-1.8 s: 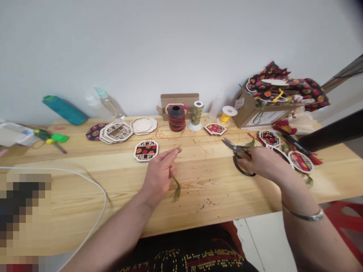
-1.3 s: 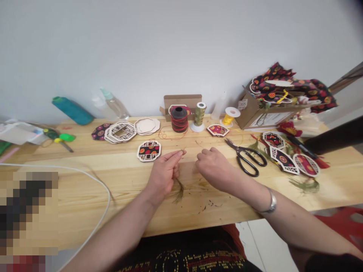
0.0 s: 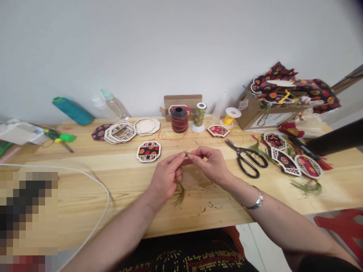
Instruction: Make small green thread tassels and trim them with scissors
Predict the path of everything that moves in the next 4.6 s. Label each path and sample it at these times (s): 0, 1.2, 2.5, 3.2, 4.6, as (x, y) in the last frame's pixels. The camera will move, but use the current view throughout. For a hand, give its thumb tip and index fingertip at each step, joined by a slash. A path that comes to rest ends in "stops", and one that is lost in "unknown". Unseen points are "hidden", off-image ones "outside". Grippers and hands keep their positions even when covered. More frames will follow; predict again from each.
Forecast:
left hand: (187, 154)/(189, 155) (187, 154)/(189, 155) (192, 158)/(190, 165) (189, 156)/(191, 160) (188, 156)/(194, 159)
right hand: (189, 156)/(189, 158) (189, 161)/(186, 151) (196, 150)/(194, 154) (189, 165)/(184, 159) (193, 154)/(194, 157)

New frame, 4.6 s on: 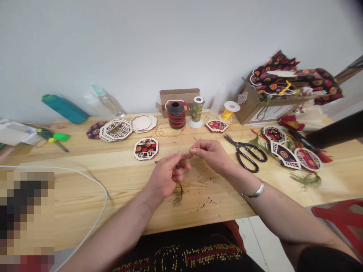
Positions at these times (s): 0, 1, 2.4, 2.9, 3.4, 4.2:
left hand: (185, 152)/(191, 156) (190, 156)/(193, 160) (185, 152)/(187, 153) (185, 152)/(185, 153) (181, 150)/(182, 151) (185, 152)/(185, 152)
right hand: (190, 150)/(192, 154) (190, 151)/(192, 155) (185, 162)/(182, 164) (185, 171)/(179, 166) (185, 171)/(180, 164) (189, 155)/(190, 157)

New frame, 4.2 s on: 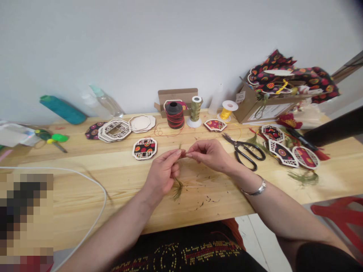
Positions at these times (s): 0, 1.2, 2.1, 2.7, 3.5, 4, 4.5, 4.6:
left hand: (184, 151)/(184, 151) (188, 154)/(189, 156) stops
right hand: (187, 154)/(188, 156) (193, 150)/(191, 154) (186, 155)/(184, 159) (187, 152)/(193, 158) (188, 149)/(195, 156) stops

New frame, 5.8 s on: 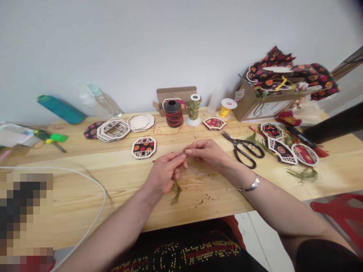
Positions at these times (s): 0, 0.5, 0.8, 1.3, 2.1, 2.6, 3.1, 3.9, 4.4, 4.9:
right hand: (186, 152)/(185, 152) (186, 154)/(183, 151) (186, 154)/(183, 150) (186, 153)/(185, 153) (190, 144)/(196, 149) (191, 144)/(199, 149) (190, 146)/(195, 150) (189, 144)/(188, 149) (187, 156)/(183, 144) (192, 147)/(189, 137)

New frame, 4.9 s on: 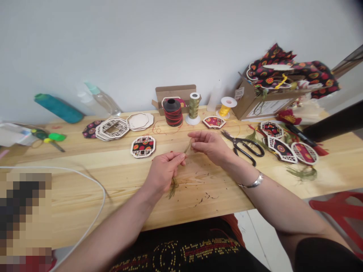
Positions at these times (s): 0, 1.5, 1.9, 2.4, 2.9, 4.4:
left hand: (187, 155)/(186, 161) (186, 154)/(187, 159) (184, 152)/(185, 154) (183, 151)/(184, 153) (186, 153)/(187, 156) (187, 154)/(187, 159)
right hand: (192, 146)/(189, 136) (188, 152)/(189, 156) (192, 137)/(193, 143) (185, 153)/(182, 153) (183, 149)/(193, 156) (185, 151)/(189, 156)

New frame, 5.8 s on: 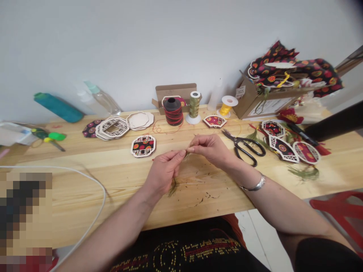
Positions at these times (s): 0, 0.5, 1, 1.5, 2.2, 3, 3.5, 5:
green thread bundle: (174, 183) (174, 185) (175, 185) (174, 181) (178, 166) (169, 148) (168, 169) (165, 141)
left hand: (187, 152)/(189, 155) (189, 155)/(191, 156) (190, 156)/(191, 158) (191, 157)/(192, 155) (181, 152)/(178, 149) (167, 147)/(169, 148) (171, 174)/(173, 181) (171, 145)/(173, 147)
right hand: (187, 150)/(190, 152) (187, 152)/(192, 154) (187, 152)/(194, 155) (187, 153)/(194, 155) (182, 157)/(174, 160) (184, 151)/(179, 156) (185, 125)/(181, 131) (198, 153)/(189, 151)

